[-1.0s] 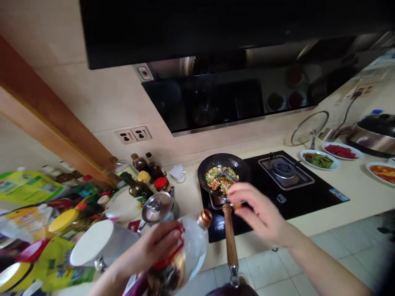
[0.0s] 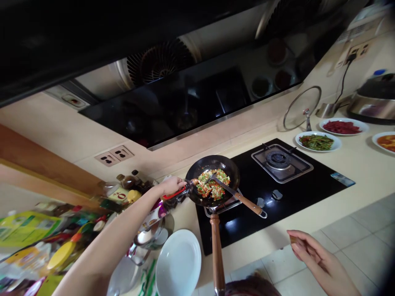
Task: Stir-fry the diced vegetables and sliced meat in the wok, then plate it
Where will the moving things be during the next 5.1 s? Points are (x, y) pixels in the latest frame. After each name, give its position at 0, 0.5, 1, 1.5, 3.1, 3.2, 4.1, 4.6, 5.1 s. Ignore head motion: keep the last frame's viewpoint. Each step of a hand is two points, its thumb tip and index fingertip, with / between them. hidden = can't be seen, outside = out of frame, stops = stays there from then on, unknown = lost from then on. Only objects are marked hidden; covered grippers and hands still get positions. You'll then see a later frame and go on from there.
large clear bottle with red handle: (165, 206) (165, 204) (165, 206) (159, 236) outside stops
orange bottle cap: (293, 239) (291, 238) (287, 237) (220, 198) hidden hidden hidden hidden hidden
metal spatula with wooden handle: (236, 195) (236, 195) (236, 195) (236, 195) hidden (223, 176) (220, 202) (237, 175) (234, 180)
empty white plate: (178, 264) (178, 264) (178, 264) (178, 264) (178, 264) (176, 269) (172, 241) (188, 205) (181, 243)
left hand: (188, 183)/(180, 189) (189, 182)/(181, 187) (187, 182)/(178, 188) (170, 203)/(166, 215) outside (181, 291)/(181, 293) (157, 266)/(157, 256) (177, 217)/(175, 214) (171, 268)/(166, 262)
right hand: (294, 248)/(289, 234) (292, 246)/(287, 235) (287, 244)/(282, 234) (221, 206)/(219, 196) unknown

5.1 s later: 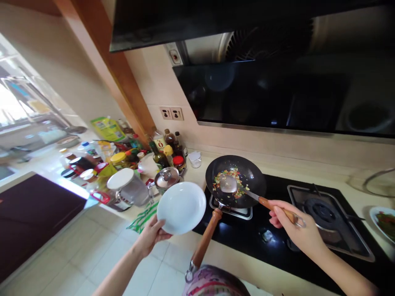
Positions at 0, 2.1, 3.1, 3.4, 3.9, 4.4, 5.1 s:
metal spatula with wooden handle: (258, 199) (260, 177) (263, 178) (264, 181) (242, 186) (257, 188) (265, 198)
empty white plate: (181, 208) (172, 223) stops
clear pitcher with white lid: (130, 187) (138, 181) (190, 185) (192, 186) (190, 189) (188, 193) (194, 192)
left hand: (168, 220)/(166, 212) (125, 182)/(134, 186) (202, 170)/(196, 174) (202, 170)/(197, 174) (200, 171)/(196, 176) (203, 176)/(197, 180) (212, 180)/(207, 181)
right hand: (275, 210)/(269, 204) (263, 169)/(262, 172) (266, 167)/(266, 173) (268, 185)/(264, 186) (248, 195)/(249, 199) (270, 188)/(265, 189) (289, 196)/(280, 193)

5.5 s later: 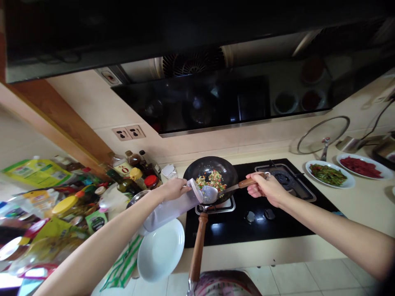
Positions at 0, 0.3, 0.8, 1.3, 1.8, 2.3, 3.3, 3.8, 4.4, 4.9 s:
metal spatula with wooden handle: (238, 186) (239, 185) (242, 185) (232, 176) (218, 174) (221, 209) (221, 187) (224, 187) (234, 183) (233, 185)
clear pitcher with white lid: (173, 206) (174, 205) (172, 206) (170, 205) (167, 202) (168, 205) (166, 201) (167, 202) (169, 199) (168, 197)
left hand: (190, 187)/(185, 191) (191, 187)/(185, 190) (190, 186)/(185, 189) (187, 181)/(183, 186) (183, 180)/(180, 183) (184, 184)/(181, 187) (185, 182)/(181, 185) (185, 181)/(181, 184) (188, 179)/(184, 182) (189, 177)/(185, 180)
right hand: (251, 177)/(247, 177) (252, 177)/(248, 177) (254, 185)/(249, 184) (239, 182)/(235, 182) (223, 180)/(220, 179) (237, 222)/(232, 227) (225, 191)/(220, 189) (232, 191)/(229, 191) (240, 184)/(239, 183) (241, 182)/(240, 182)

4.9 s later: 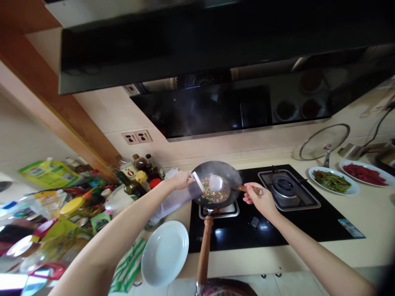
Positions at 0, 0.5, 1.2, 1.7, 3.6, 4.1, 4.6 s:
metal spatula with wooden handle: (238, 187) (243, 175) (218, 180) (215, 190) (236, 172) (212, 189) (205, 209)
clear pitcher with white lid: (175, 198) (176, 196) (172, 192) (170, 199) hidden (83, 238) (89, 234)
left hand: (195, 179)/(191, 182) (193, 176)/(190, 180) (189, 174)/(185, 176) (187, 180)/(182, 183) unknown
right hand: (246, 185)/(244, 185) (242, 170)/(244, 174) (219, 181)/(216, 181) (222, 193)/(219, 195) (236, 167)/(236, 168) (219, 198)/(215, 195) (213, 215)/(210, 217)

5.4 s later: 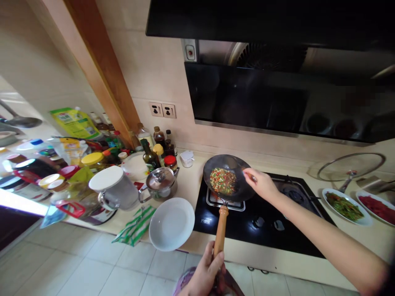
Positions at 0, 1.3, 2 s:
metal spatula with wooden handle: (244, 173) (253, 183) (263, 188)
left hand: (223, 250)/(220, 245) (223, 260)/(224, 253) (165, 244)/(164, 249)
right hand: (247, 177)/(243, 176) (259, 195)/(255, 192) (283, 192)/(282, 192)

